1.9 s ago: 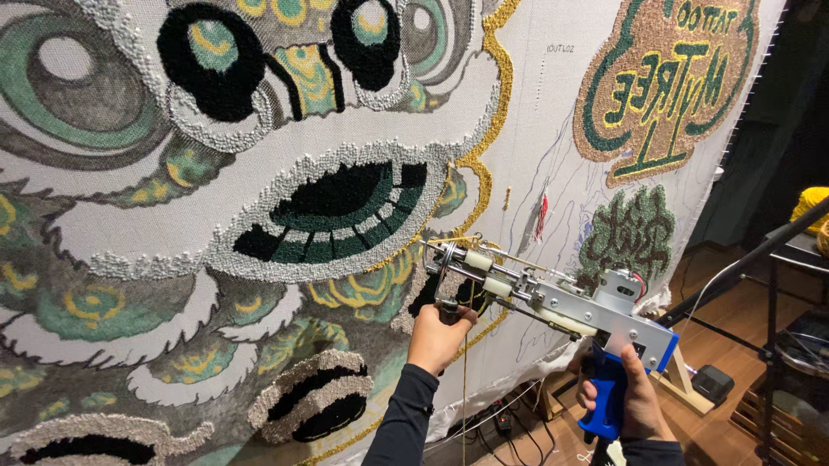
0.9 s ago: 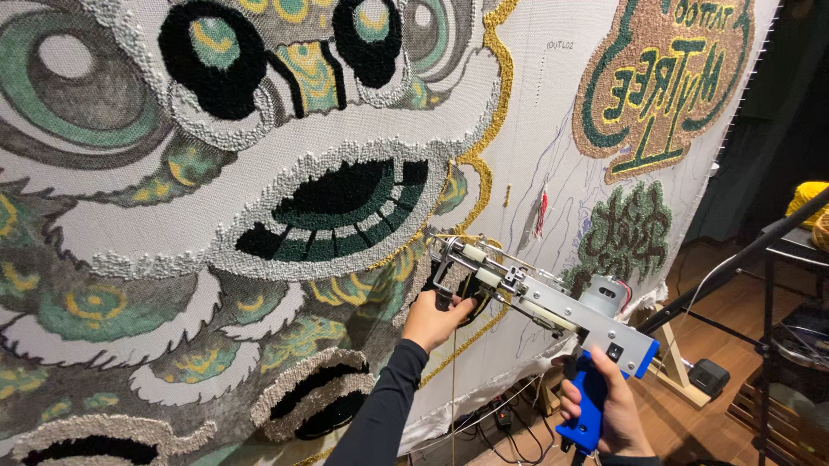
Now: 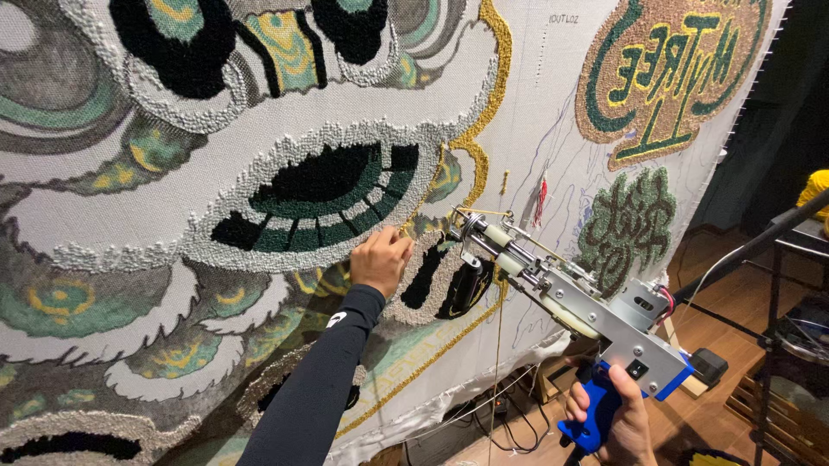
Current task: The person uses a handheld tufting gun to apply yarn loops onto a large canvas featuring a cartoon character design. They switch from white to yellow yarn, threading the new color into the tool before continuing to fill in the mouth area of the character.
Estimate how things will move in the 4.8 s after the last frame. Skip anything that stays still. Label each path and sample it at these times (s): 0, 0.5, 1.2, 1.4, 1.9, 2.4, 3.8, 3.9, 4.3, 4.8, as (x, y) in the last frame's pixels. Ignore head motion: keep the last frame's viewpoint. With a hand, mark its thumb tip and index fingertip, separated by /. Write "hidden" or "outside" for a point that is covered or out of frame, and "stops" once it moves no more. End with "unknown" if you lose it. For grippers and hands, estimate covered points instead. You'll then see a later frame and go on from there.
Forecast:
tufting gun with blue handle: (580, 308) (566, 307) (561, 307) (554, 302) (544, 305) (539, 301) (567, 276) (570, 274) (578, 258) (568, 245)
left hand: (411, 242)/(404, 245) (407, 235)/(406, 234) (434, 261)/(421, 254) (462, 279)/(456, 252) (469, 296)/(467, 280) (446, 291)/(451, 293) (473, 263)/(466, 269) (474, 261)/(467, 266) (482, 246)/(472, 254) (477, 233)/(470, 242)
right hand: (618, 369)/(571, 361) (604, 367)/(559, 362) (598, 366)/(552, 362) (594, 359)/(562, 367) (580, 358)/(547, 363) (573, 352)/(538, 362) (604, 326)/(573, 341) (605, 323)/(569, 337) (611, 308)/(565, 317) (601, 293)/(558, 305)

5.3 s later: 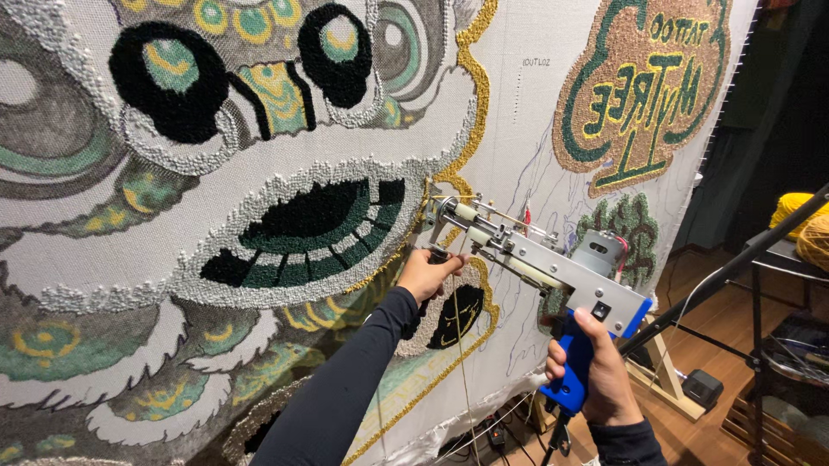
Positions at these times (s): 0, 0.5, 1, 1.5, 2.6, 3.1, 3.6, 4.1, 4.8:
tufting gun with blue handle: (552, 268) (551, 263) (560, 268) (541, 320) (516, 319) (486, 307) (476, 301) (475, 297) (486, 287)
left hand: (465, 258)/(459, 266) (464, 255)/(456, 263) (471, 261)/(463, 267) (453, 313)/(454, 315) (432, 317)/(427, 326) (413, 305)/(405, 314) (405, 296)/(398, 305) (405, 287)/(394, 305) (410, 281)/(398, 298)
right hand: (582, 312)/(546, 323) (581, 306)/(559, 324) (591, 313)/(556, 325) (575, 370)/(551, 384) (550, 363)/(513, 374) (503, 346)/(477, 359) (485, 339)/(463, 356) (486, 332)/(465, 353) (496, 322)/(471, 342)

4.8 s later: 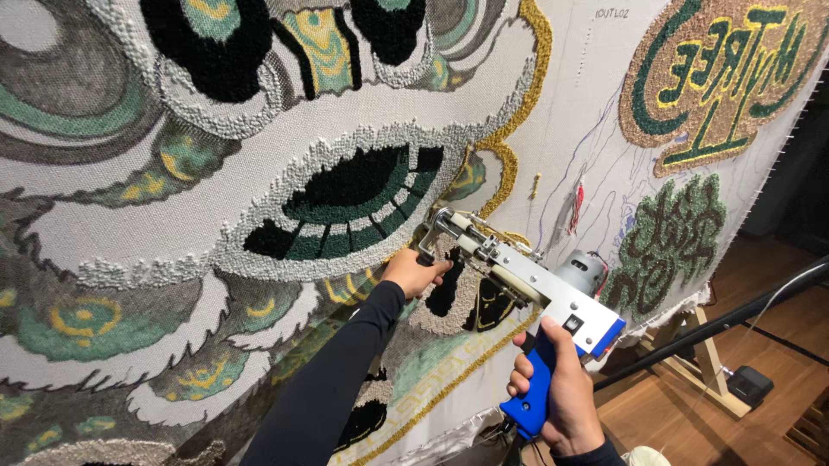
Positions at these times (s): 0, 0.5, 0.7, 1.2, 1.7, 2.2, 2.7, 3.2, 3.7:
tufting gun with blue handle: (536, 281) (536, 275) (539, 273) (547, 266) (550, 260) (553, 256) (557, 247) (561, 241) (564, 235)
left hand: (449, 266)/(435, 283) (452, 260)/(439, 277) (452, 257)/(440, 274) (454, 251)/(443, 269) (458, 246)/(446, 261) (461, 241)/(449, 258) (465, 234)/(452, 253) (466, 229)/(455, 247) (468, 225)/(459, 240)
right hand: (550, 323)/(518, 341) (553, 317)/(524, 338) (554, 313)/(520, 330) (560, 304)/(528, 323) (564, 299)/(531, 318) (568, 294)/(536, 316) (573, 284)/(542, 308) (578, 278)/(546, 302) (583, 272)/(550, 296)

